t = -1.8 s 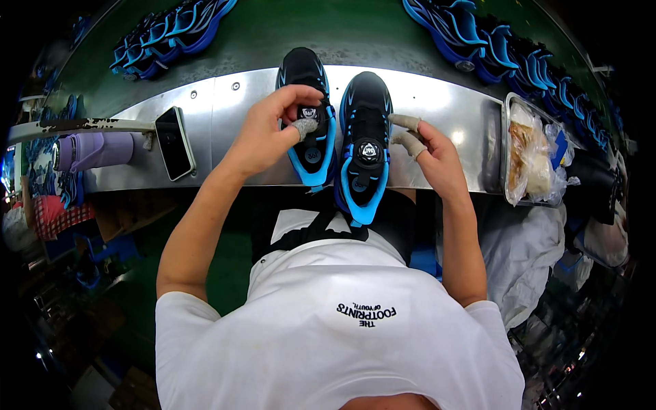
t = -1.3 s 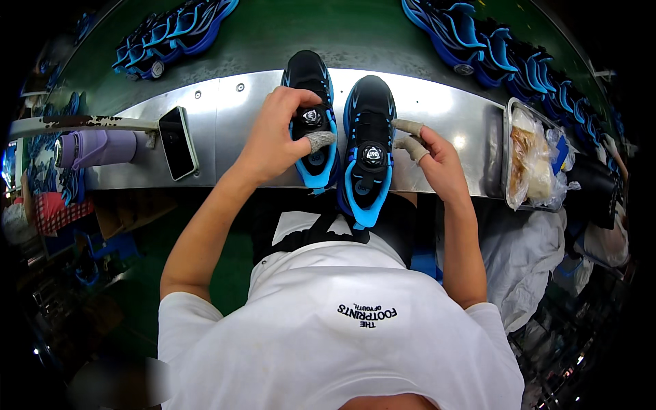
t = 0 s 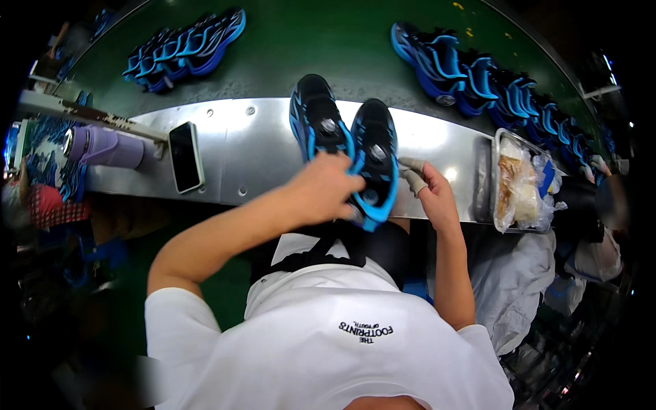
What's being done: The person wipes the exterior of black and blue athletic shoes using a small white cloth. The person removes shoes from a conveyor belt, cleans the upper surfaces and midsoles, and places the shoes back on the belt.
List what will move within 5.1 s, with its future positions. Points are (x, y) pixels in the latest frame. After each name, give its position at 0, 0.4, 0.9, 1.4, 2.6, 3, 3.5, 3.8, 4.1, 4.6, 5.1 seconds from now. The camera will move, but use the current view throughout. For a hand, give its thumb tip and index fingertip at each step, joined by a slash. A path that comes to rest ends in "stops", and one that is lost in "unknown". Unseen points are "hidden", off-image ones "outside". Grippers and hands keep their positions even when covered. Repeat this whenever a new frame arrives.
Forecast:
black and blue athletic shoe: (321, 128) (253, 17) (247, 18) stops
black and blue athletic shoe: (373, 162) (292, 22) stops
black and blue athletic shoe: (428, 64) (428, 64) (418, 53) (379, 115) (361, 152) (362, 160) (371, 159) stops
black and blue athletic shoe: (473, 82) (473, 82) (461, 80) (433, 146) (408, 184) (412, 189) (416, 188) (419, 197) (424, 200) stops
left hand: (345, 209)/(353, 188) (271, 62)/(272, 43) (318, 177)/(327, 168) (331, 156)/(311, 124) (365, 181)/(376, 170) (372, 180)/(386, 158) (363, 187)/(381, 158) (351, 194)/(381, 163) (373, 197)/(380, 160) (372, 172)/(382, 158) (370, 172)/(381, 157)
right hand: (408, 176)/(400, 164) (441, 128)/(447, 106) (435, 84)/(441, 64) (392, 151)/(399, 137) (408, 207)/(402, 173) (414, 201)/(408, 166) (414, 203)/(401, 180) (408, 209)/(399, 183) (397, 211)/(400, 176) (410, 205)/(406, 189) (410, 209)/(405, 188)

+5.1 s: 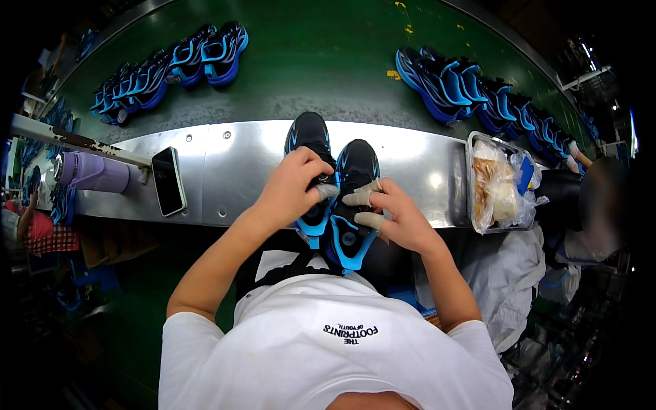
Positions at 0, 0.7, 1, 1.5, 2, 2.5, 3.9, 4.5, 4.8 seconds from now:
black and blue athletic shoe: (311, 178) (312, 177) (314, 177) (316, 178) (294, 174) (325, 179) stops
black and blue athletic shoe: (355, 205) (355, 203) (358, 203) (360, 206) (343, 180) (370, 192) (374, 192) (379, 197) (380, 198)
left hand: (319, 188)/(329, 172) (309, 195)/(329, 172) (327, 192)/(331, 175) (327, 189)/(330, 174) (314, 181)/(311, 166) (328, 184)/(336, 171) (370, 222)/(380, 219) (362, 229)/(371, 229) (375, 221)/(384, 222)
right hand: (360, 221)/(353, 200) (372, 220)/(357, 198) (368, 221)/(363, 198) (378, 201)/(378, 180) (360, 183)/(347, 165) (383, 203)/(373, 184) (374, 205)/(368, 179) (383, 202)/(366, 179) (380, 197)/(370, 179)

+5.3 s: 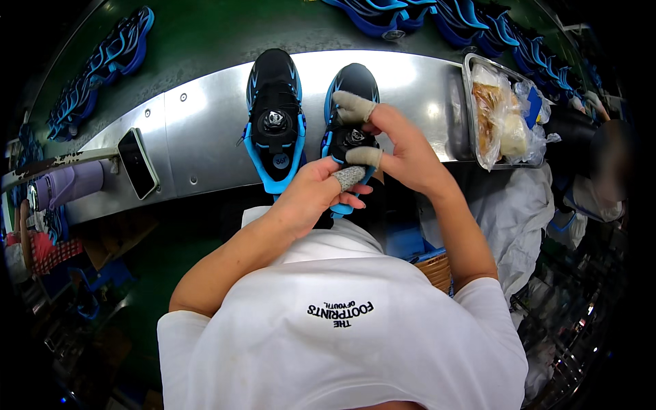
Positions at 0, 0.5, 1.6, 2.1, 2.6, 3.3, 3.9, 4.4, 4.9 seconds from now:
black and blue athletic shoe: (275, 120) (275, 120) (276, 123) (273, 124) (267, 125) (265, 127) (262, 129) (269, 126) (185, 63)
black and blue athletic shoe: (350, 135) (350, 135) (346, 141) (344, 141) (340, 140) (337, 145) (337, 145) (343, 148) (224, 30)
left hand: (353, 169)/(365, 168) (352, 171)/(365, 167) (265, 136)/(282, 104) (272, 135)/(278, 105) (277, 135)/(284, 99) (259, 156)/(267, 148) (268, 164)/(285, 149) (320, 212)/(325, 183) (173, 21)/(180, 39)
right hand: (354, 151)/(343, 106) (352, 153)/(341, 124) (373, 124)/(363, 103) (364, 121)/(352, 108) (354, 126)/(341, 114) (297, 129)/(273, 107) (275, 141)/(254, 119) (303, 101)/(294, 77) (410, 53)/(400, 40)

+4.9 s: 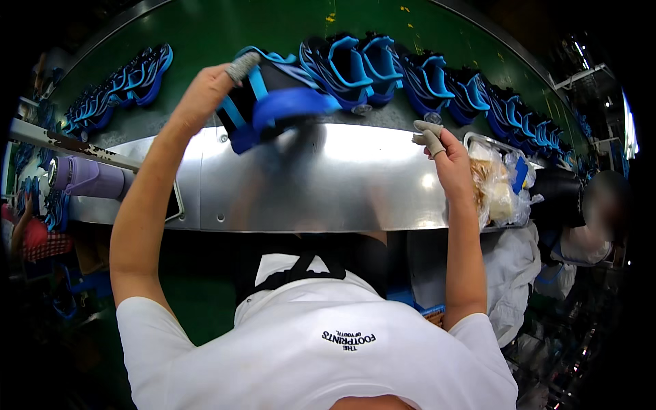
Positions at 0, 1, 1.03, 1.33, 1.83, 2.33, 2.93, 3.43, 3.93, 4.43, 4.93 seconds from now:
black and blue athletic shoe: (246, 113) (198, 95) stops
black and blue athletic shoe: (285, 94) (230, 86) stops
black and blue athletic shoe: (335, 72) (319, 121) (317, 135) (303, 167) (307, 172) stops
black and blue athletic shoe: (379, 69) (369, 143) (365, 157) (356, 181) (354, 186) stops
left hand: (245, 70)/(241, 88) (303, 170)/(309, 159) (296, 185)/(303, 174) (274, 213)/(284, 187) (316, 164)/(321, 149) (306, 183)/(324, 175) (312, 186)/(334, 161) (307, 184)/(324, 173) (301, 174)/(319, 152) (295, 175)/(315, 151) (300, 176)/(312, 152)
right hand: (424, 139)/(417, 128) (378, 201)/(379, 188) (376, 216)/(376, 202) (386, 236)/(382, 206) (369, 168)/(363, 148) (381, 208)/(364, 188) (337, 209)/(343, 177) (342, 207)/(341, 181) (352, 196)/(346, 178) (350, 197)/(345, 176) (348, 204)/(342, 176)

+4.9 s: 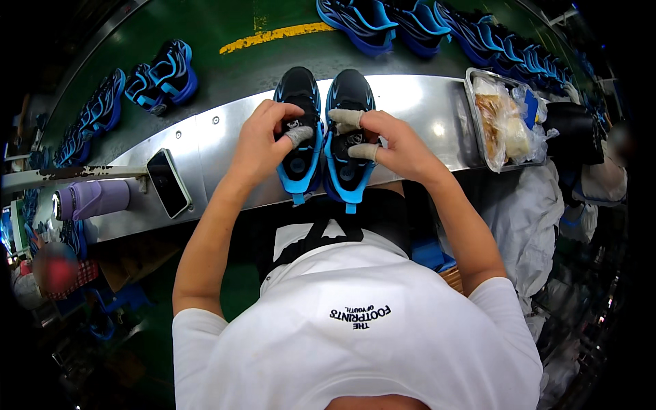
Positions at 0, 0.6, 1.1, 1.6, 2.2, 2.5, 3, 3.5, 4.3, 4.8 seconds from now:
left hand: (291, 137)/(298, 109) (303, 134)/(306, 112) (349, 159)/(362, 156) (353, 165)/(363, 161) (353, 162)/(364, 159) (353, 161)/(365, 158) (351, 161)/(363, 160) (361, 173)/(370, 172) (290, 131)/(297, 102) (299, 144)/(307, 113)
right hand: (347, 155)/(334, 126) (354, 145)/(344, 115) (355, 143)/(346, 115) (356, 155)/(341, 130) (353, 146)/(338, 114) (353, 146)/(340, 111) (358, 143)/(340, 113) (356, 138)/(359, 99) (326, 91)/(317, 69) (309, 90)/(304, 70)

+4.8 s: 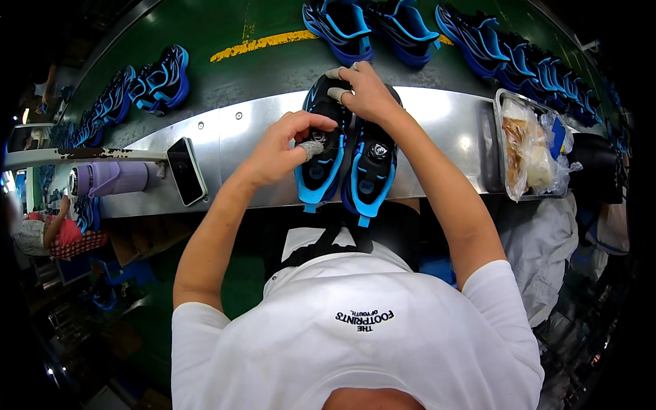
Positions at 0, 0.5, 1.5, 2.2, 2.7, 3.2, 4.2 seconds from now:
black and blue athletic shoe: (323, 139) (324, 140) (322, 142) (275, 130) (185, 70) stops
black and blue athletic shoe: (373, 156) (373, 156) (373, 156) (327, 132) (227, 44) stops
black and blue athletic shoe: (338, 30) (338, 30) (338, 30) (338, 30) (308, 25) (304, 144) (321, 151)
black and blue athletic shoe: (403, 32) (403, 32) (403, 32) (403, 32) (366, 22) (332, 138) (369, 156)
left hand: (315, 152)/(327, 120) (321, 155)/(329, 125) (322, 157)/(333, 144) (305, 174)/(300, 147) (333, 59)/(326, 32) (325, 212)/(331, 197) (316, 169)/(335, 154)
right hand: (332, 94)/(330, 73) (327, 93)/(327, 72) (326, 91)/(321, 73) (415, 112)/(403, 104) (398, 49)/(398, 26) (382, 206)/(380, 189) (407, 173)/(386, 154)

